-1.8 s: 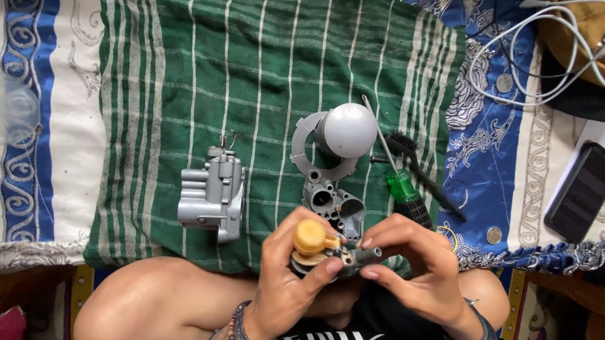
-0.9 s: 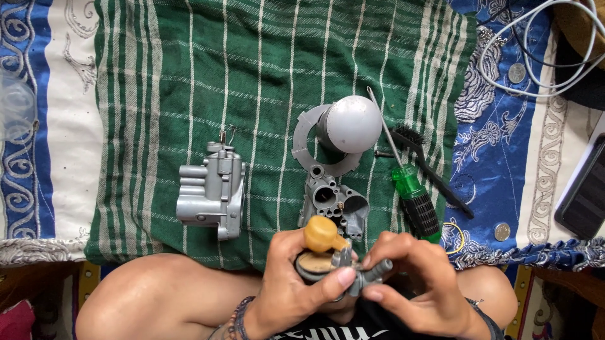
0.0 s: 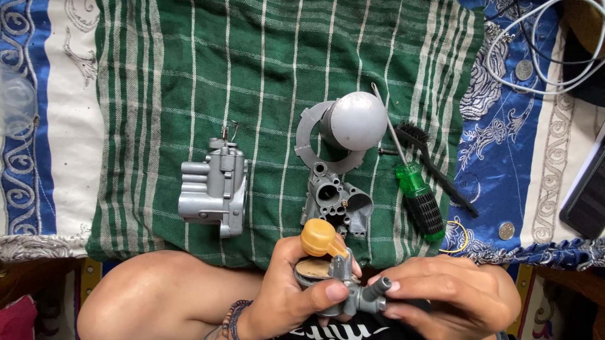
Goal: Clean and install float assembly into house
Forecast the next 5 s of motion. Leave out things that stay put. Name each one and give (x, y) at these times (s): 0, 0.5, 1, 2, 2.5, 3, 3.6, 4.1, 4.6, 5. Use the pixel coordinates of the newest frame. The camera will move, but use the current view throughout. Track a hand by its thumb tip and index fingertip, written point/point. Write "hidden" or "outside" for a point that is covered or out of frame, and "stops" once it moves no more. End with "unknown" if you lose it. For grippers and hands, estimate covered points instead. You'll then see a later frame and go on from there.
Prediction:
grey carburetor float assembly with yellow float: (338, 277) (349, 277) (370, 272) (372, 269) (365, 270) (368, 278) (362, 271) (349, 266) (344, 265) (308, 246)
green-handled screwdriver: (410, 178) (410, 178) (410, 178) (410, 178) (410, 178) (410, 178) (410, 178) (410, 178) (415, 175) (444, 181)
left hand: (342, 284)/(348, 266) (342, 271)/(369, 276) (352, 241)/(369, 276) (358, 307)/(356, 260) (375, 329)/(345, 269) (387, 321)/(373, 253) (383, 303)/(363, 252) (370, 287)/(353, 249) (359, 292)/(346, 247) (273, 242)/(305, 225)
right hand: (386, 311)/(392, 282) (388, 305)/(397, 286) (385, 309)/(402, 290) (424, 306)/(428, 248) (392, 295)/(402, 248) (400, 289)/(407, 256) (392, 277)/(392, 252) (416, 174)/(430, 165) (398, 173)/(419, 159) (437, 180)/(438, 165)

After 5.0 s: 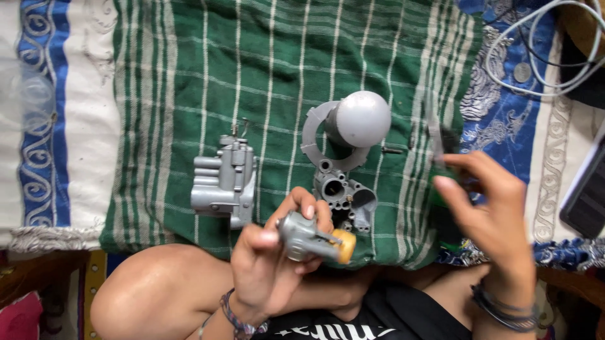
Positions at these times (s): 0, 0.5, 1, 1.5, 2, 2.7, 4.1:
grey carburetor float assembly with yellow float: (310, 239) (294, 243) (301, 245) (294, 250) (304, 242) (313, 243) (357, 197)
green-handled screwdriver: (441, 178) (446, 280) (432, 286) (431, 288) (435, 281) (434, 186) (395, 173)
black cleaning brush: (438, 164) (438, 164) (438, 164) (438, 164) (438, 164) (438, 164) (528, 154)
left hand: (277, 235)/(307, 220) (279, 204)/(305, 228) (285, 212)/(302, 225) (280, 225)/(294, 228) (315, 232)/(297, 226) (299, 213)/(312, 219) (336, 176)/(364, 191)
right hand: (435, 178)/(437, 164) (450, 274)/(433, 279) (417, 283)/(421, 289) (430, 289)/(432, 287) (434, 291)/(437, 282) (442, 157)/(443, 173) (450, 155)/(463, 154)

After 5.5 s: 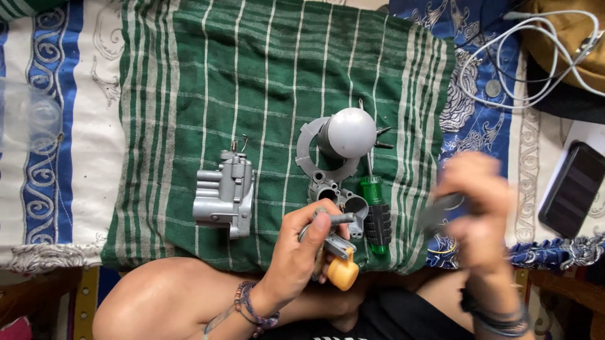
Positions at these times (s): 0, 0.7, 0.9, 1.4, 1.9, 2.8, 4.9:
grey carburetor float assembly with yellow float: (335, 246) (337, 261) (342, 256) (358, 279) (357, 287) (361, 280) (348, 257)
black cleaning brush: (452, 201) (423, 230) (455, 192) (429, 257) (450, 266) (482, 225) hidden
left hand: (326, 213)/(342, 240) (341, 237)/(337, 250) (327, 246)/(340, 244) (356, 261)/(337, 270) (354, 267)/(333, 277) (353, 277)/(361, 253) (332, 232)/(356, 235)
right hand: (459, 230)/(435, 200) (385, 287)/(405, 230) (416, 212)/(426, 197) (388, 323)/(414, 255) (393, 325)/(421, 261) (383, 273)/(437, 234) unknown

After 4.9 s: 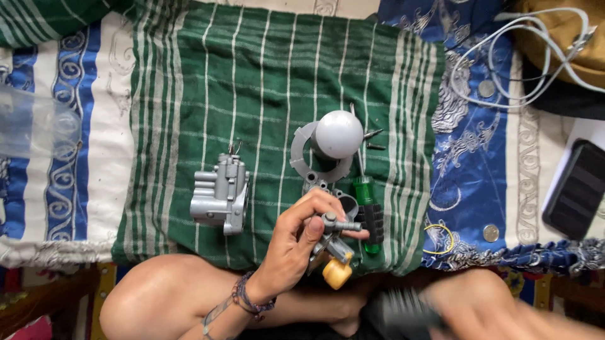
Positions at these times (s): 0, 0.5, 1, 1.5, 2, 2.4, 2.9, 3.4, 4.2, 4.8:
grey carburetor float assembly with yellow float: (335, 246) (345, 253) (333, 255) (325, 251) (326, 247) (326, 237) (343, 239) (341, 234) (331, 227) (333, 227)
black cleaning brush: hidden hidden (442, 291) (397, 252) (427, 217) (392, 274) (421, 268) (395, 277) (377, 256) (386, 276)
left hand: (317, 221)/(344, 227) (328, 226)/(349, 233) (320, 223)/(349, 228) (321, 232)/(327, 233) (318, 222)/(330, 230) (316, 231)/(333, 216) (338, 229)/(351, 216) (339, 240)/(348, 215) (326, 240)/(332, 209) (330, 242)/(331, 211)

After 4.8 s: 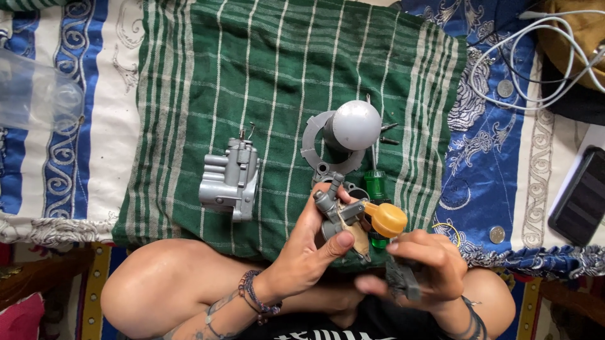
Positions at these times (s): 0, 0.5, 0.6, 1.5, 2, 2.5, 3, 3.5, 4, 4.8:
grey carburetor float assembly with yellow float: (352, 218) (382, 228) (393, 243) (376, 235) (354, 230) (358, 234) (346, 215) stops
black cleaning brush: (402, 271) (444, 252) (456, 253) (408, 250) (577, 205) outside (396, 192) (470, 204) outside (394, 226)
left hand: (350, 233)/(349, 202) (361, 234)/(369, 204) (362, 236)/(360, 185) (378, 259)/(383, 224) (362, 256)/(365, 222) (364, 255)/(371, 223) (362, 236)/(358, 202) (361, 234)/(354, 198) (363, 238)/(357, 200) (359, 234)/(359, 200)
right hand: (360, 284)/(397, 249) (419, 245)/(425, 243) (425, 250)/(429, 249) (415, 264)/(424, 237) (558, 239)/(563, 177) outside (412, 193)/(412, 168) (440, 218)/(465, 176) outside (388, 232)/(403, 216)

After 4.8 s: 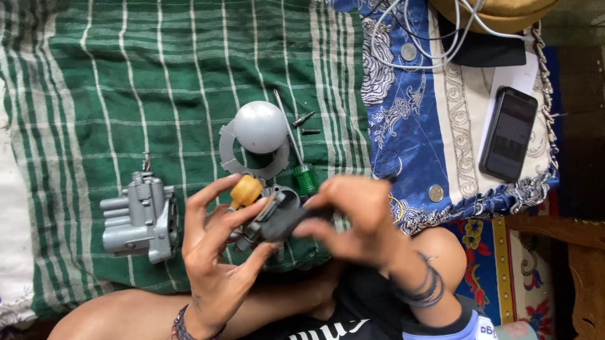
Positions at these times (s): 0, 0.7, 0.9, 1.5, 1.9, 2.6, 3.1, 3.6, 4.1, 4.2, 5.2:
grey carburetor float assembly with yellow float: (257, 217) (274, 234) (275, 236) (283, 235) (282, 238) (278, 237) (287, 247) (286, 239) (288, 235) stops
black cleaning brush: (307, 215) (326, 212) (332, 217) (338, 231) (336, 237) (347, 214) (345, 231) (341, 201) (337, 216) (342, 197) (330, 227)
left hand: (274, 234)/(263, 200) (287, 251)/(284, 217) (288, 261)/(286, 222) (287, 250)/(289, 227) (293, 252)/(286, 229) (292, 260)/(289, 227) (293, 267)/(294, 233) (300, 265)/(291, 232) (295, 252)/(291, 229) (295, 252)/(290, 229) (290, 251)/(289, 228)
right hand: (300, 223)/(317, 202) (304, 250)/(324, 207) (305, 261)/(324, 218) (288, 284)/(311, 235) (295, 283)/(307, 239) (314, 254)/(328, 217) (320, 272)/(331, 230) (333, 252)/(340, 204) (320, 274)/(334, 217) (322, 265)/(336, 210) (305, 286)/(328, 227)

